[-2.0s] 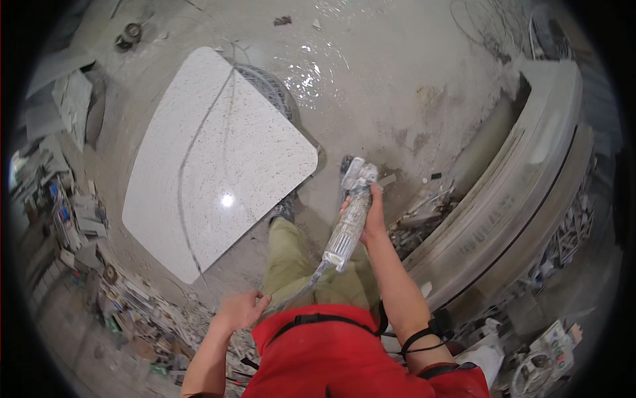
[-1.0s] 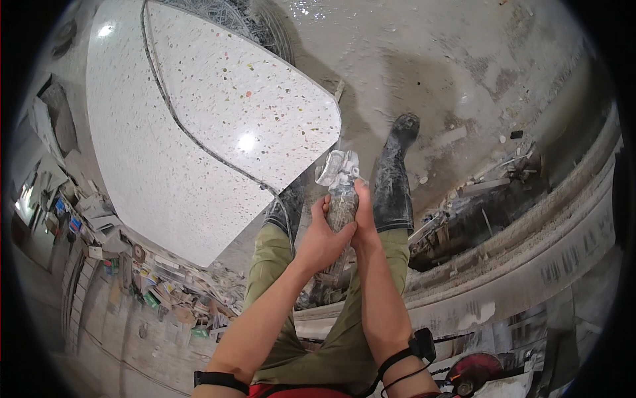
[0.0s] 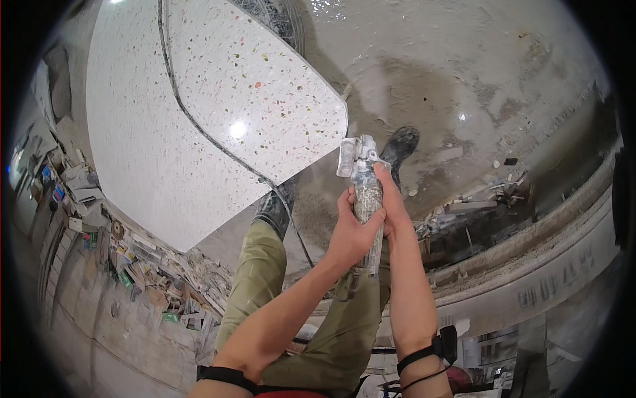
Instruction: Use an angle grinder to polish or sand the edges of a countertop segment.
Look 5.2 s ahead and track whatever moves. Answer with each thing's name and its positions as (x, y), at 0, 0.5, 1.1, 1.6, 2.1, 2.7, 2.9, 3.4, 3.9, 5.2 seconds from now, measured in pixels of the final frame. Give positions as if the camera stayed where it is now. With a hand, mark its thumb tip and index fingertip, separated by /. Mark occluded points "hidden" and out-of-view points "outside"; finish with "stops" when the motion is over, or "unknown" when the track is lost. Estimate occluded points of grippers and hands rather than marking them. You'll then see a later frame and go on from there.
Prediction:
dusty angle grinder: (367, 199) (341, 207) (366, 201) (401, 172) (402, 175) (399, 170) (394, 172) (446, 197) (408, 168) (395, 178)
left hand: (381, 214)/(353, 189) (352, 227)/(322, 200) (376, 220)/(345, 195) (419, 182)/(383, 168) (419, 183)/(387, 169) (414, 179)/(385, 164) (410, 180)/(383, 167) (358, 187)/(370, 155) (431, 179)/(401, 165) (397, 179)/(383, 169)
right hand: (377, 164)/(359, 177) (361, 182)/(335, 192) (381, 172)/(360, 181) (396, 131)/(386, 150) (395, 133)/(387, 148) (391, 130)/(387, 139) (386, 134)/(382, 142) (472, 158)/(441, 165) (405, 127)/(393, 145) (386, 137)/(386, 140)

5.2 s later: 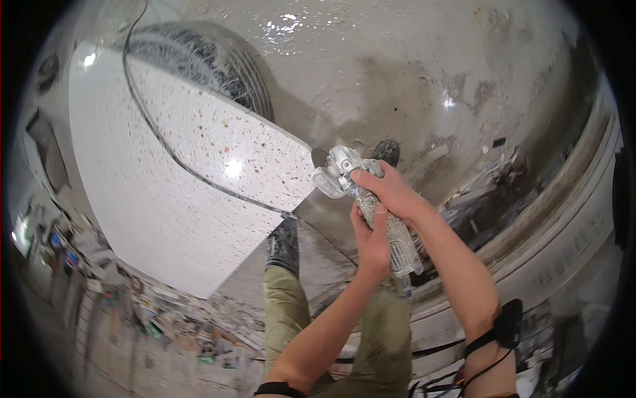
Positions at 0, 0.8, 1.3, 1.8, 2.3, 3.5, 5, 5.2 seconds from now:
dusty angle grinder: (376, 204) (367, 207) (364, 212) (363, 210) (361, 214) (343, 226) (322, 245) (323, 244)
left hand: (378, 206)/(364, 195) (368, 209)/(359, 200) (366, 208)/(359, 200) (366, 207)/(355, 196) (362, 210)/(354, 201) (353, 230)/(334, 220) (332, 264)/(304, 234) (334, 264)/(307, 236)
right hand: (356, 170)/(361, 168) (355, 176)/(351, 172) (350, 177)/(354, 173) (353, 175)/(352, 168) (348, 180)/(350, 172) (344, 198)/(342, 193) (340, 217)/(315, 229) (341, 217)/(319, 227)

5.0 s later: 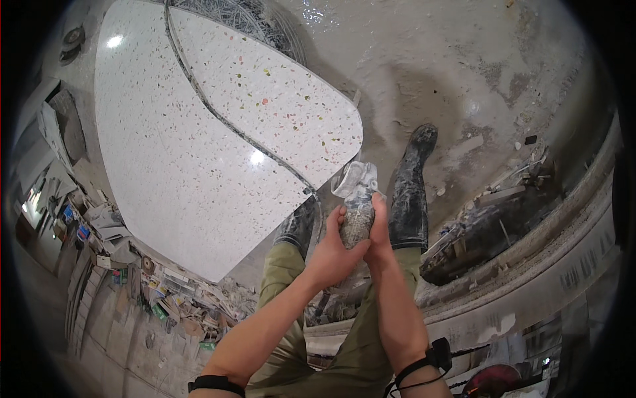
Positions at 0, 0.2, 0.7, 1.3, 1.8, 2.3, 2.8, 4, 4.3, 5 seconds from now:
dusty angle grinder: (356, 222) (357, 221) (382, 211) (390, 209) (423, 166) (406, 201) (425, 167) (417, 173) (422, 162) (423, 169)
left hand: (365, 244)/(336, 209) (368, 243)/(339, 212) (397, 232)/(364, 202) (404, 229)/(371, 199) (445, 177)/(402, 159) (423, 216)/(386, 194) (446, 182)/(405, 164) (436, 185)/(398, 165) (441, 173)/(402, 156) (436, 168)/(411, 154)
right hand: (378, 192)/(349, 203) (379, 192)/(354, 202) (395, 178)/(372, 195) (404, 174)/(383, 187) (405, 122)/(401, 136) (409, 163)/(395, 181) (413, 126)/(404, 148) (407, 127)/(400, 143) (400, 117)/(397, 127) (397, 121)/(398, 126)

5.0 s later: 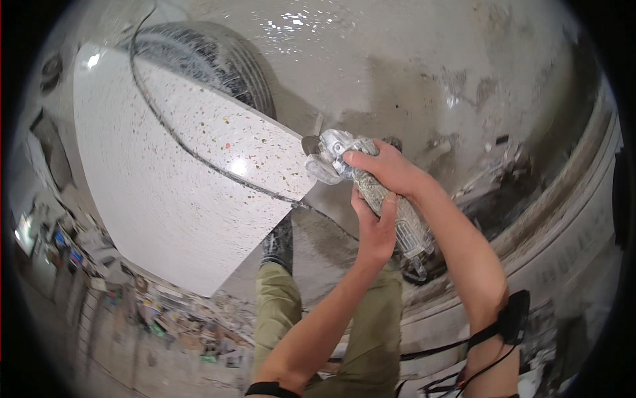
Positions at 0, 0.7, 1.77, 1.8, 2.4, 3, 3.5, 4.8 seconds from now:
dusty angle grinder: (379, 194) (366, 201) (350, 228) (350, 228) (345, 233) (329, 241) (326, 241) (382, 192)
left hand: (389, 194)/(368, 179) (377, 201)/(360, 187) (364, 234)/(341, 214) (363, 237)/(341, 216) (356, 249)/(330, 222) (341, 262)/(312, 234) (337, 262)/(308, 232) (402, 203)/(363, 188)
right hand: (348, 156)/(355, 153) (347, 164)/(353, 158) (346, 191)/(339, 187) (346, 195)/(339, 191) (352, 204)/(335, 215) (344, 213)/(322, 226) (343, 214)/(320, 225) (366, 151)/(362, 170)

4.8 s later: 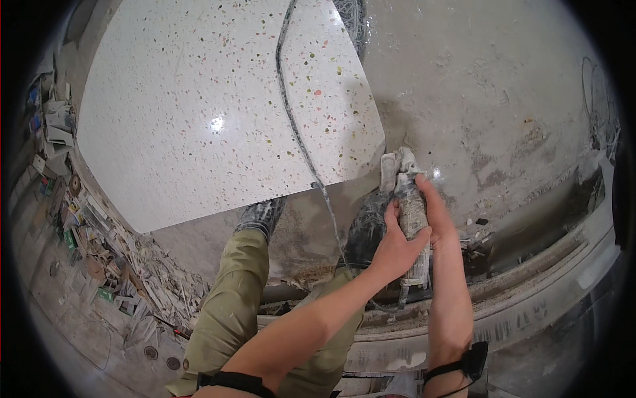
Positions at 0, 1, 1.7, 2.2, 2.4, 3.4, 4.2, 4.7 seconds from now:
dusty angle grinder: (411, 213) (389, 226) (355, 251) (502, 378) outside hidden hidden hidden
long grey power cord: (299, 142) (299, 142) (299, 142) (385, 391) outside stops
left hand: (428, 230)/(391, 202) (401, 243)/(378, 213) (362, 274)/(336, 232) (320, 378)/(317, 336) (213, 291)/(213, 272) (540, 20)/(434, 23) unknown
right hand: (419, 175)/(402, 187) (401, 193)/(385, 201) (388, 232)/(364, 227) (562, 350)/(529, 354) unknown

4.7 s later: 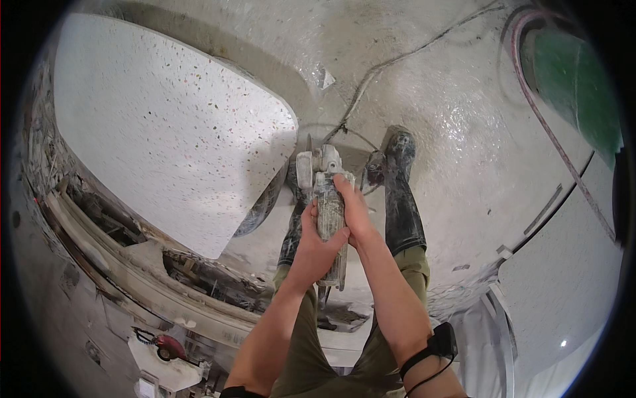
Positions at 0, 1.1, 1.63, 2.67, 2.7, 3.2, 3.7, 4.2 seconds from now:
dusty angle grinder: (329, 211) (332, 206) (320, 208) (344, 199) (355, 190) (368, 141) (440, 214) hidden
left hand: (346, 229)/(319, 201) (346, 229)/(315, 202) (330, 235)/(303, 201) (360, 225)/(327, 193) (372, 218)/(337, 187) (392, 146)/(350, 144) (485, 259)/(411, 209) unknown
right hand: (337, 176)/(329, 183) (340, 171)/(323, 192) (341, 173)/(310, 195) (360, 157)/(334, 180) (367, 149)/(343, 174) (347, 101)/(346, 130) (446, 141)/(415, 181) unknown

